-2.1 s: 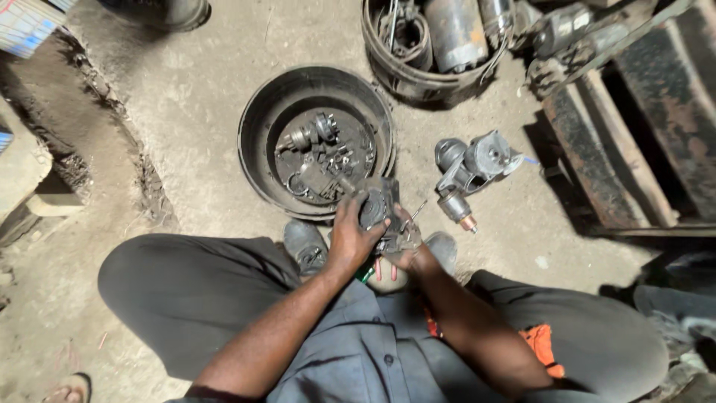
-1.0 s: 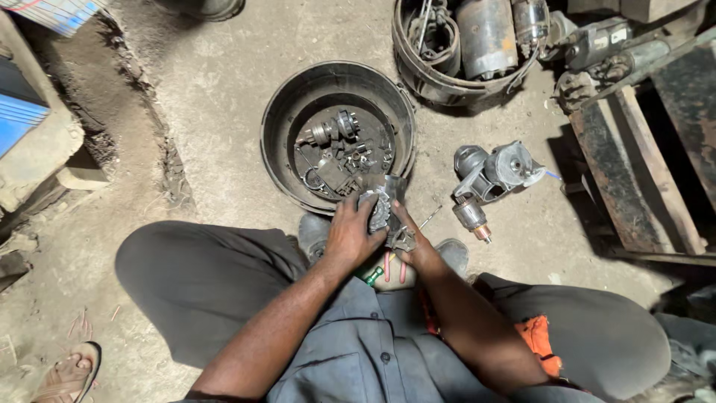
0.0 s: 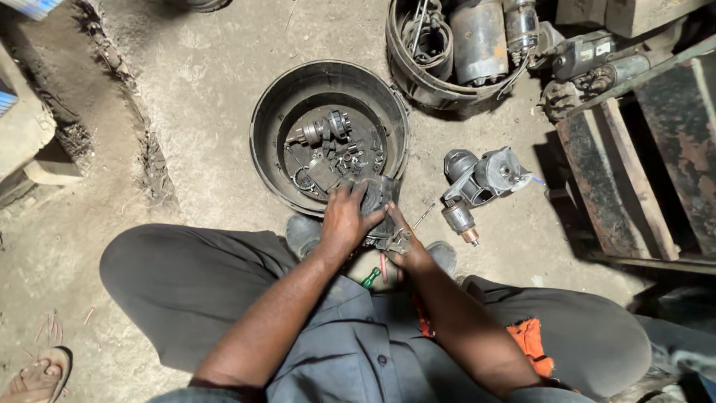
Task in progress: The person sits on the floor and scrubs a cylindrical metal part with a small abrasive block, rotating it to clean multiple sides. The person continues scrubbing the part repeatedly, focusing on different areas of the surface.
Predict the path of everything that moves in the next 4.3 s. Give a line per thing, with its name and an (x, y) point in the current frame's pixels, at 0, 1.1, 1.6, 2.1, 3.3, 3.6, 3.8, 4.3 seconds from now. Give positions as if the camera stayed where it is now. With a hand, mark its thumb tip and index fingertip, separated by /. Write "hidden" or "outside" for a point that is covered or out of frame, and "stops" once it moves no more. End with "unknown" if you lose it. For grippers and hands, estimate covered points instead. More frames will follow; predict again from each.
dark cylindrical metal motor housing: (384, 208) (378, 211) (376, 207) (373, 206) (369, 200) (369, 206) (374, 211) (369, 202)
small dark abrasive pad: (371, 196) (357, 192) (359, 186) (355, 204) (357, 215) (357, 218) (366, 189) hidden
left hand: (382, 221)/(362, 188) (377, 215)/(357, 189) (372, 208)/(354, 181) (373, 219)/(359, 182) (373, 226)/(364, 187) (371, 228)/(361, 191) (378, 223)/(364, 184) (375, 233)/(364, 195)
right hand: (391, 207)/(372, 205) (392, 205)/(368, 206) (389, 204)/(369, 203) (392, 211)/(374, 204) (385, 191)/(366, 193) stops

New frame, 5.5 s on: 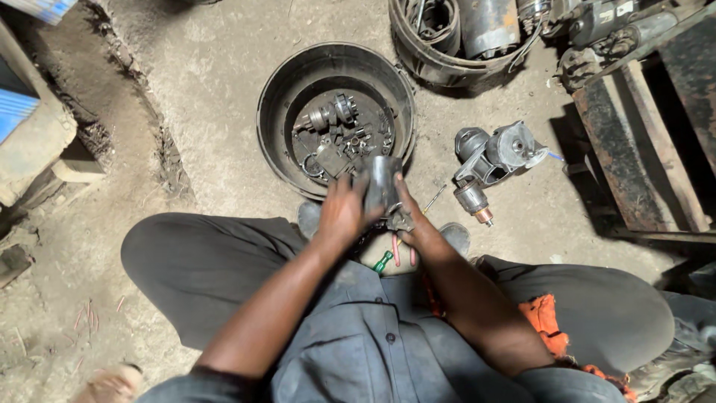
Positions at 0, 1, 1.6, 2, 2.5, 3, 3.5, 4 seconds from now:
small dark abrasive pad: (360, 184) (362, 171) (372, 173) (369, 186) (375, 166) (366, 184) (354, 204) (369, 200)
left hand: (382, 211)/(366, 174) (385, 189)/(365, 158) (384, 193)/(366, 156) (383, 208)/(371, 173) (388, 188)/(373, 158) (383, 200)/(368, 173) (369, 219)/(355, 193) (375, 235)/(370, 198)

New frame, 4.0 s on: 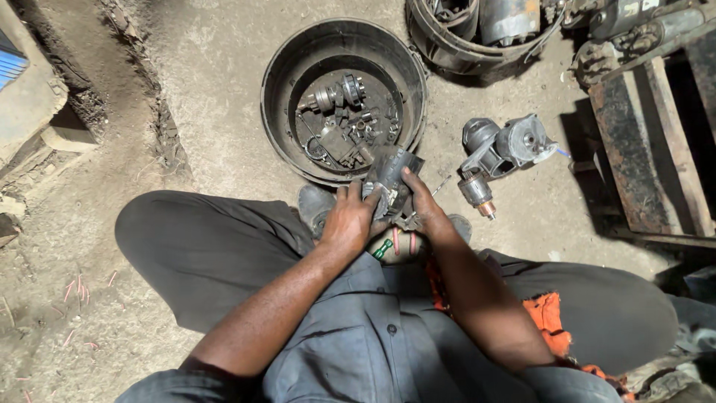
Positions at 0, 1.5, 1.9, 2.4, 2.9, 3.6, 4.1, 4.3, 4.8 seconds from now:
small dark abrasive pad: (376, 197) (381, 159) (385, 156) (372, 175) (380, 171) (373, 166) (375, 173) (377, 174) (384, 172)
left hand: (380, 233)/(376, 195) (388, 200)/(385, 161) (391, 197)/(388, 161) (386, 191)/(382, 156) (394, 180)/(378, 150) (385, 173)/(371, 155) (388, 179)/(375, 162) (388, 180)/(376, 166) (396, 184)/(382, 158)
right hand: (405, 169)/(381, 172) (405, 172)/(388, 170) (408, 170)/(389, 168) (404, 169)/(391, 164) (405, 173)/(392, 167) (407, 170)/(389, 172) (401, 168)/(413, 186) (403, 169)/(415, 179) (413, 154)/(393, 166)

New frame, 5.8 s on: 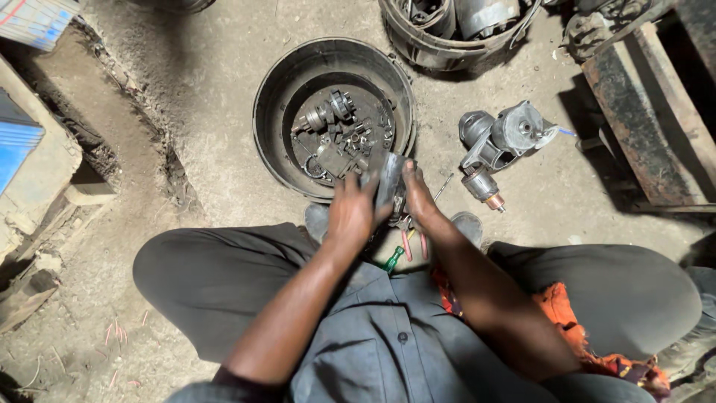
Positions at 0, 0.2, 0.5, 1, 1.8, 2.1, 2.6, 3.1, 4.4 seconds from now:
small dark abrasive pad: (373, 186) (374, 173) (361, 205) (368, 201) (373, 193) (377, 191) (376, 193) hidden (362, 166)
left hand: (388, 201)/(375, 162) (391, 203)/(379, 169) (378, 217)/(368, 183) (382, 215)/(368, 184) (384, 219)/(376, 188) (387, 212)/(377, 181) (393, 208)/(379, 181) (389, 221)/(372, 180) (374, 170)/(375, 157)
right hand: (409, 158)/(398, 159) (411, 161)/(390, 162) (412, 158)/(394, 161) (418, 154)/(395, 159) (413, 155)/(409, 154) (416, 156)/(409, 155) (411, 155)/(410, 152) (407, 153)/(415, 155) (408, 156)/(410, 149)

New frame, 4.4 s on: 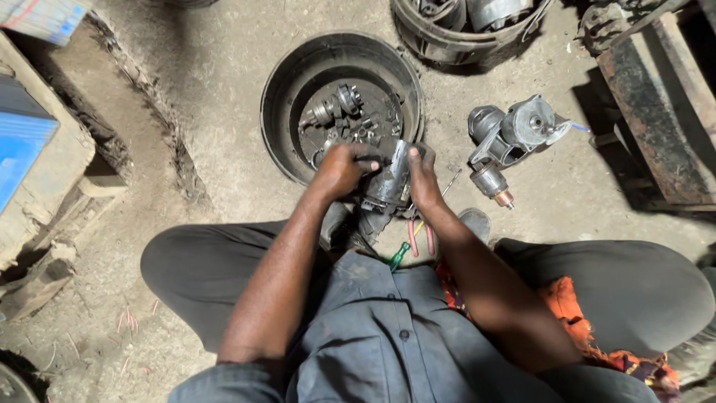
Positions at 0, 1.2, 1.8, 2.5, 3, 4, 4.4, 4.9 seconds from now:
small dark abrasive pad: (368, 161) (358, 165) (354, 164) (380, 157) (384, 156) (383, 157) (384, 160) (377, 181)
left hand: (380, 165)/(381, 153) (375, 171)/(366, 157) (372, 171)/(363, 164) (383, 172)/(385, 144) (390, 171)/(394, 146) (388, 165)/(380, 157) (384, 165)/(376, 155) (377, 186)/(369, 171)

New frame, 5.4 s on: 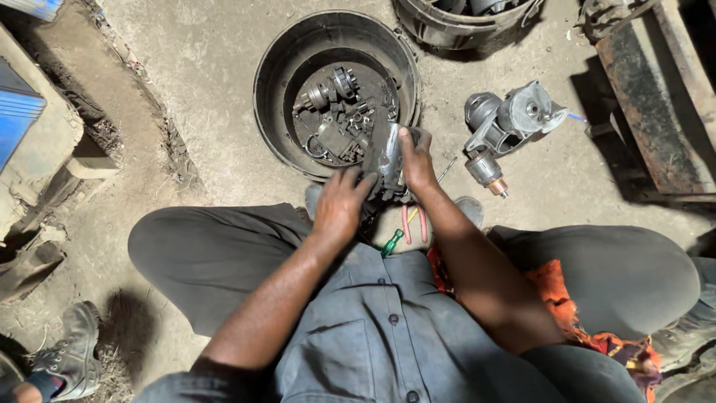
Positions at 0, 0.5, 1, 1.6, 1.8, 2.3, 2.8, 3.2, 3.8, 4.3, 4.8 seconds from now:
small dark abrasive pad: (370, 181) (376, 170) (382, 158) (383, 171) (383, 169) (380, 168) (376, 171) (380, 150) (384, 141) (384, 149) (378, 179)
left hand: (358, 192)/(372, 172) (360, 188)/(374, 159) (367, 180)/(380, 156) (394, 198)/(384, 156) (393, 198)/(381, 157) (391, 195)/(377, 159) (387, 190)/(377, 152) (393, 179)/(385, 139) (396, 177)/(384, 142) (391, 182)/(379, 149) (392, 181)/(380, 147)
right hand: (403, 130)/(414, 129) (409, 133)/(411, 131) (410, 130)/(408, 138) (406, 131)/(405, 139) (406, 130)/(406, 138) (407, 132)/(406, 133) (406, 135)/(405, 135) (411, 134)/(405, 133) (416, 138)/(412, 132) stops

